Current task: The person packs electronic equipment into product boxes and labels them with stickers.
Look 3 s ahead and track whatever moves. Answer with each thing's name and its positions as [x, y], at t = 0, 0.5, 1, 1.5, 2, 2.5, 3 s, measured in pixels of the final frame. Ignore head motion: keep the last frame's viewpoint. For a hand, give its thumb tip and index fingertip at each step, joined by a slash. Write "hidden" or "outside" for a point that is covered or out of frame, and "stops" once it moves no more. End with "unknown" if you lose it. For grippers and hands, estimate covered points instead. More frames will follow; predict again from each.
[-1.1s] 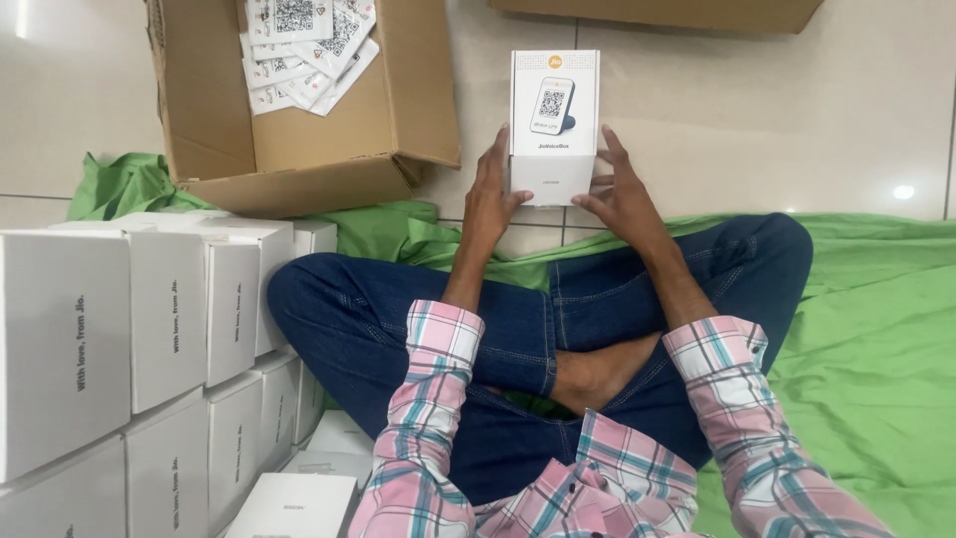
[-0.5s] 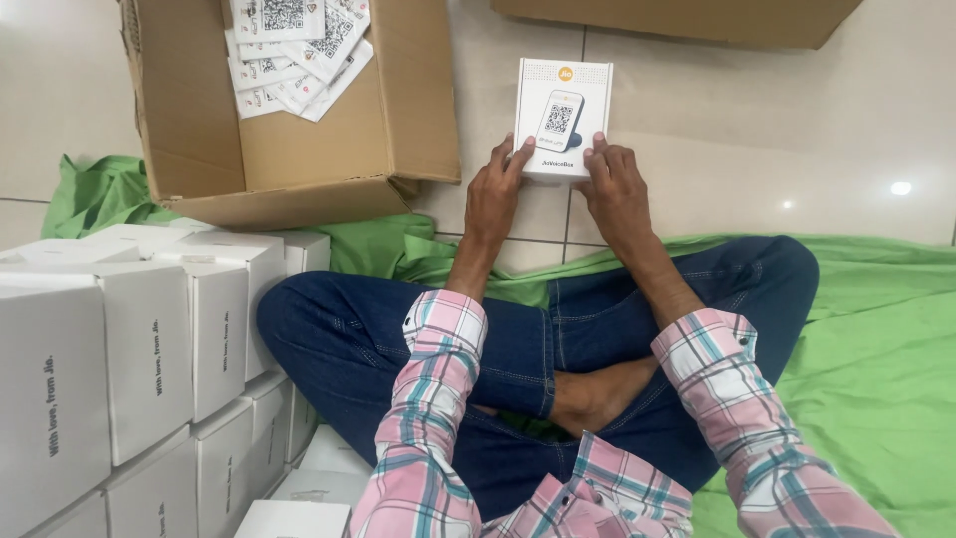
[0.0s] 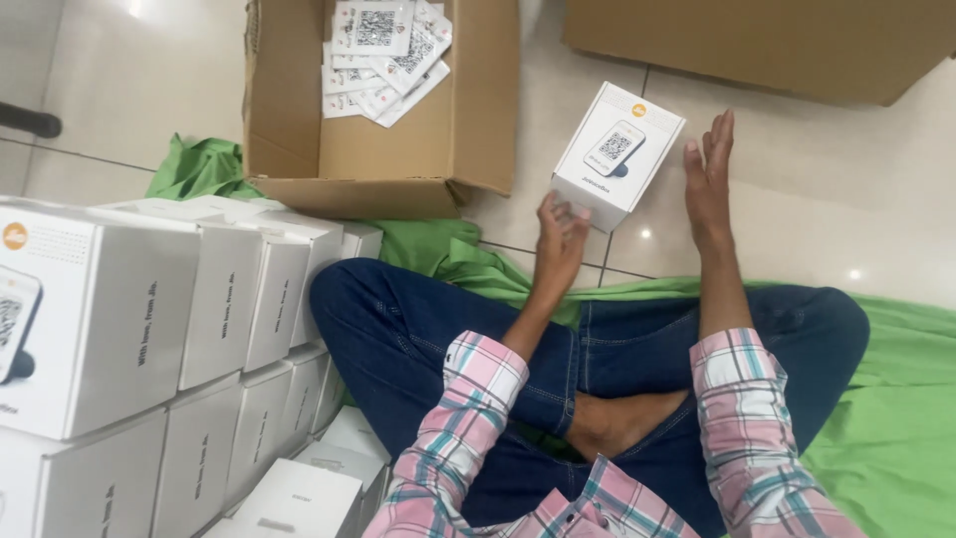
white Jio product box: [617, 154] [618, 162] [648, 181] [142, 426] outside outside outside
left hand: [585, 213]/[553, 190] [595, 205]/[554, 176] [682, 263]/[610, 189] outside outside outside outside
right hand: [694, 144]/[734, 110] [666, 164]/[684, 158] [708, 182]/[671, 135] [332, 370]/[259, 266] outside outside outside

